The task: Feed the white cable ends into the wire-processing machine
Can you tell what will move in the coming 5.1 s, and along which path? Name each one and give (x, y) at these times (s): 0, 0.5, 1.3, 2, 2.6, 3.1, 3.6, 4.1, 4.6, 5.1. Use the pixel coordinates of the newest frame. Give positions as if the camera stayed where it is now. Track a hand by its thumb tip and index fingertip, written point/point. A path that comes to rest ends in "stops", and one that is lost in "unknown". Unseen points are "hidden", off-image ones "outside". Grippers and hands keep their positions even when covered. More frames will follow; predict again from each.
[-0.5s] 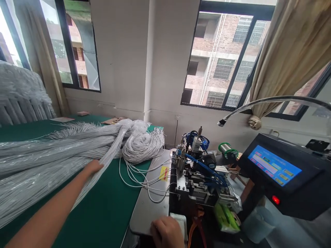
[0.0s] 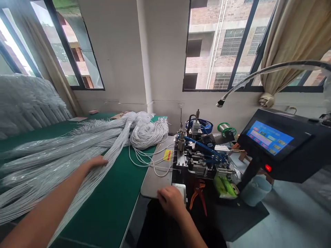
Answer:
bundle of white cables with red tips: (111, 156) (95, 177) (98, 171) (128, 173) (151, 168) (158, 161) (161, 164) (153, 163) (147, 162) (148, 164)
long bundle of white cables: (88, 185) (66, 187) (65, 211) (81, 201) (102, 180) (98, 190) (123, 156) stops
single white cable: hidden hidden hidden hidden hidden hidden hidden hidden (170, 197) (180, 190)
left hand: (111, 158)/(109, 158) (97, 162)/(89, 170) (94, 189)/(85, 189) (131, 212)/(129, 206) (112, 176)/(107, 173) (86, 180)/(85, 184) unknown
right hand: (160, 193)/(160, 197) (159, 193)/(158, 196) (155, 185)/(152, 190) (132, 184)/(129, 190) (158, 187)/(160, 188) (163, 178)/(162, 179) (168, 179)/(165, 182) (168, 203)/(165, 194) (178, 204)/(177, 212) (189, 192)/(190, 196)

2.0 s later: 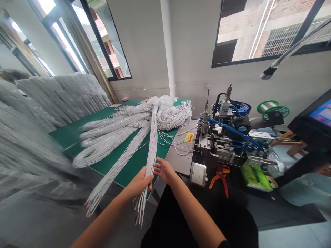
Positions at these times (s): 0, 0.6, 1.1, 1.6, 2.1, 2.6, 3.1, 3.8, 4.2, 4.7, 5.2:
bundle of white cables with red tips: (153, 148) (172, 146) (178, 140) (181, 143) (174, 142) (169, 141) (169, 143) (168, 142) stops
long bundle of white cables: (122, 162) (134, 150) (131, 156) (147, 131) stops
single white cable: hidden hidden hidden hidden hidden (190, 174) (200, 170) (199, 163) stops
left hand: (156, 177)/(154, 173) (141, 150)/(138, 148) (124, 150)/(124, 153) unknown
right hand: (156, 157)/(154, 162) (178, 162)/(180, 164) (182, 155)/(181, 157) (188, 157)/(185, 160) (187, 177)/(184, 170) (196, 181)/(196, 187) (209, 173)/(210, 177) (208, 161)/(206, 162) (208, 161)/(207, 162) (206, 161)/(206, 165) (207, 163)/(208, 169)

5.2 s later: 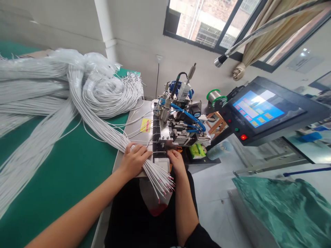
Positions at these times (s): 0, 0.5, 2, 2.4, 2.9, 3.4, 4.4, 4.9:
single white cable: hidden (164, 171) (160, 151) (160, 151) (162, 150) (161, 149) hidden hidden
left hand: (145, 155)/(151, 154) (147, 156)/(153, 154) (146, 154)/(154, 152) (145, 154)/(154, 152) (147, 153)/(154, 151) (147, 155)/(151, 151) (149, 160)/(154, 157) (151, 161)/(153, 159)
right hand: (168, 152)/(169, 157) (173, 167)/(173, 172) (169, 150)/(168, 154) (168, 151)/(169, 156) (167, 150)/(168, 155) (168, 151)/(168, 156) (165, 167)/(160, 163) (171, 158)/(169, 157)

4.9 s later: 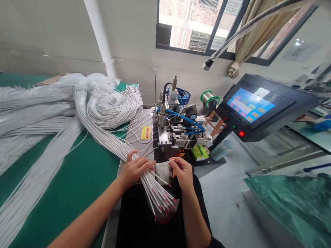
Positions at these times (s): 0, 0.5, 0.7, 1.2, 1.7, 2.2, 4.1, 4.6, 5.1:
single white cable: (162, 163) (162, 161) (161, 160) (161, 156) (161, 157) (164, 155) hidden hidden hidden
left hand: (151, 166)/(154, 164) (150, 164)/(150, 166) (149, 162)/(147, 167) (147, 161)/(154, 158) (146, 162)/(153, 159) (149, 161)/(153, 158) (153, 163)/(154, 162) (150, 160)/(155, 158) (149, 159)/(153, 157)
right hand: (171, 161)/(169, 161) (173, 157)/(168, 156) (171, 155)/(167, 155) (169, 154)/(168, 156) stops

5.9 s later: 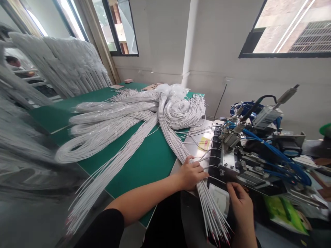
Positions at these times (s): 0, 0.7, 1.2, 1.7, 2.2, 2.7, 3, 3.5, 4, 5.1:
right hand: (227, 185)/(226, 187) (231, 186)/(227, 191) (232, 187)/(230, 188) (227, 185)/(227, 188) (225, 183)/(225, 185) (228, 185)/(225, 186) (227, 184)/(223, 185) (227, 183)/(223, 184) (226, 183)/(223, 186) (226, 217)/(217, 208)

